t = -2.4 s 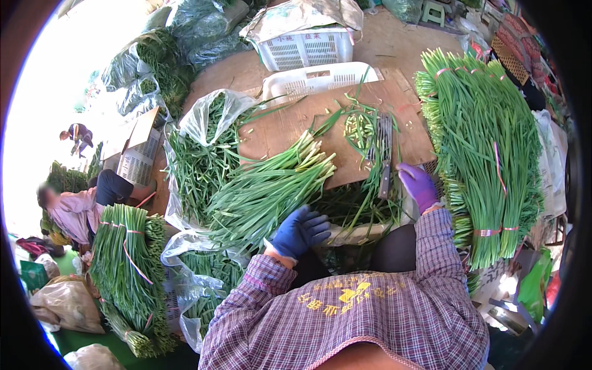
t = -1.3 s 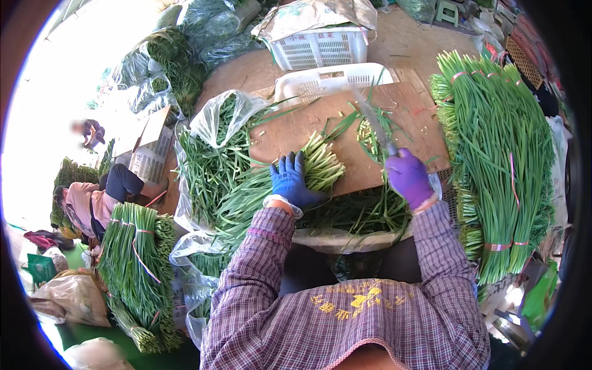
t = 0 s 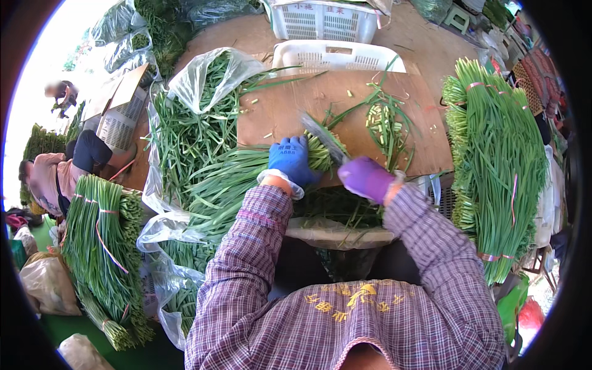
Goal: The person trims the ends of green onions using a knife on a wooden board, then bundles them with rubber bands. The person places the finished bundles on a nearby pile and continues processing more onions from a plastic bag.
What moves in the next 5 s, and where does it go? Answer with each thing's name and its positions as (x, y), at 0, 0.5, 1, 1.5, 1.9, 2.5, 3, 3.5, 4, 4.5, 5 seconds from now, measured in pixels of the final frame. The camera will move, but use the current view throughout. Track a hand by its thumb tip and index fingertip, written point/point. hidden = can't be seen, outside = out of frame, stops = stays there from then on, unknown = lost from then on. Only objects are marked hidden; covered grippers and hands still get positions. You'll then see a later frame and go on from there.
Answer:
metal cleaver: (324, 138) (355, 129) (356, 124) (407, 146) stops
bunch of green onions: (254, 174) (253, 175) (252, 173) (255, 182) (259, 185) (254, 190) (308, 132) (312, 153) (310, 157) (311, 152) (311, 152)
left hand: (320, 174)/(302, 139) (321, 174)/(300, 135) (322, 174)/(303, 136) (329, 183)/(306, 140) (366, 245)/(357, 220) (320, 173)/(329, 178) (343, 187)/(337, 172) (308, 189)/(317, 183) (322, 198)/(330, 192) (327, 199)/(335, 189) (332, 203)/(336, 194)
right hand: (344, 178)/(349, 181) (365, 173)/(362, 176) (364, 159)/(361, 163) (404, 175)/(398, 164) (424, 205)/(417, 188) (287, 140)/(283, 133) (354, 171)/(348, 159) (352, 185)/(348, 168) (358, 182)/(348, 168) (353, 200)/(347, 182) (356, 200)/(351, 184)

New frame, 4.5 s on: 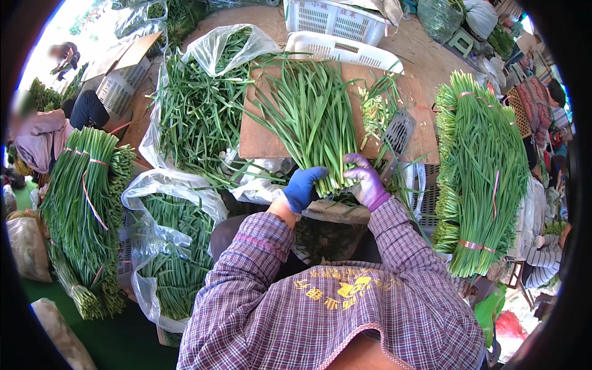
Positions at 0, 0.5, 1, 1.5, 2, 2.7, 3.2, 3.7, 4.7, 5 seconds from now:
bunch of green onions: (314, 125) (315, 124) (316, 116) (361, 122) (396, 100) (351, 118) (319, 26) (361, 68) (453, 153) (463, 161)
left hand: (324, 170)/(331, 163) (328, 175)/(331, 169) (332, 176)/(330, 162) (311, 172)/(315, 163) (284, 153)/(276, 155) (343, 111)/(366, 107) (376, 96)/(371, 76) (376, 119)/(377, 104) (409, 208)/(417, 184) (398, 238)/(394, 233)
right hand: (347, 175)/(344, 158) (351, 174)/(348, 159) (335, 176)/(328, 166) (383, 167)/(382, 155) (383, 165)/(383, 154) (370, 205)/(365, 202) (388, 130)/(379, 115) (365, 113)/(358, 105) (509, 125)/(504, 115) (515, 133)/(512, 125)

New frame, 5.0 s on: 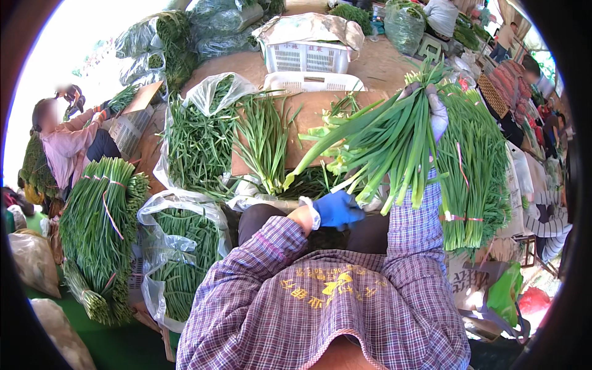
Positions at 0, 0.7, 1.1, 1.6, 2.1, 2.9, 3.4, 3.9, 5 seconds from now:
bunch of green onions: (393, 132) (374, 167) (405, 152) (400, 145) (396, 150) (401, 148) (418, 154) (406, 152) (404, 153)
left hand: (364, 216)/(362, 215) (361, 192)/(361, 174) (289, 173)/(305, 185) (350, 186)/(342, 176) (351, 188)/(348, 182) (338, 173)/(342, 176) (321, 184)/(319, 187) (355, 164)/(363, 162) (351, 178)/(347, 176)
right hand: (434, 93)/(424, 87) (415, 102)/(399, 96) (439, 120)/(437, 109) (427, 128)/(423, 118) (423, 127)/(418, 117) (431, 127)/(424, 119) (457, 138)/(448, 125) (440, 131)/(429, 116) (438, 131)/(433, 120)

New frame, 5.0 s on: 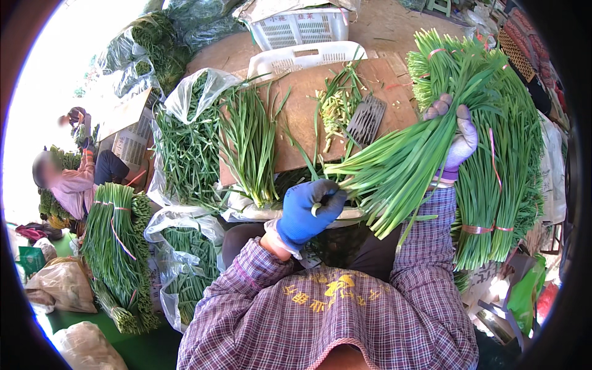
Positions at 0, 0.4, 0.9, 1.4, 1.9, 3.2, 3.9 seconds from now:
bunch of green onions: (418, 151) (441, 152) (430, 150) (422, 151) (445, 154) (415, 145) (418, 133)
left hand: (342, 196)/(338, 192) (312, 216)/(307, 208) (359, 220)/(360, 216) (371, 205)/(371, 214) (313, 210)/(305, 205) (342, 217)/(345, 210) (345, 222)/(372, 210)
right hand: (465, 118)/(457, 102) (494, 133)/(484, 112) (480, 126)/(467, 106) (472, 121)/(457, 100) (494, 130)/(484, 117) (468, 117)/(464, 103) (460, 116)/(458, 101)

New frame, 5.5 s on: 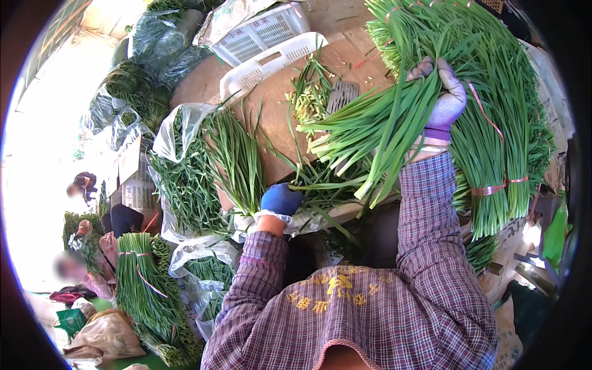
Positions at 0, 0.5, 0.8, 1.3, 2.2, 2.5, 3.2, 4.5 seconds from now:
bunch of green onions: (393, 113) (389, 116) (378, 114) (433, 125) (457, 204) (462, 209) (468, 252) (460, 245)
left hand: (302, 191)/(297, 190) (346, 189)/(326, 159) (358, 188)/(358, 181) (298, 199)/(289, 187) (332, 258)/(369, 250) (365, 290)/(372, 258) (361, 303)/(371, 287) (361, 279)/(360, 278)
right hand: (446, 71)/(434, 60) (442, 70)/(429, 55) (431, 69)/(416, 56) (482, 86)/(469, 65) (525, 155)/(513, 142) (530, 165)/(518, 156) (552, 217)/(542, 208) (537, 214)/(521, 203)

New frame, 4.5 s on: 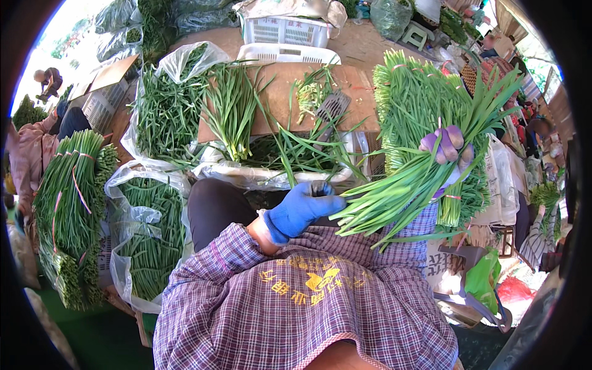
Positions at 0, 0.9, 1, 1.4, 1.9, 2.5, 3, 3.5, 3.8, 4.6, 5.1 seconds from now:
bunch of green onions: (421, 176) (415, 177) (406, 176) (426, 173) (424, 162) (296, 199) (310, 199) (365, 194) (397, 211) (391, 233) (391, 239)
left hand: (340, 203)/(335, 206) (360, 183)/(353, 132) (371, 176)/(367, 127) (312, 161)/(307, 137) (304, 158)/(317, 186) (312, 169)/(334, 173) (326, 198)/(340, 186) (351, 221)/(357, 200) (342, 203)/(351, 190) (333, 201)/(335, 204) (334, 190)/(340, 178)
right hand: (469, 151)/(458, 150) (468, 141)/(459, 141) (456, 132)/(447, 135) (477, 142)/(470, 133) (471, 141)/(464, 135) (302, 248)/(290, 248) (357, 197)/(338, 183) (371, 199)/(369, 188) (397, 227)/(393, 221) (386, 251)/(384, 245) (391, 258)/(384, 252)

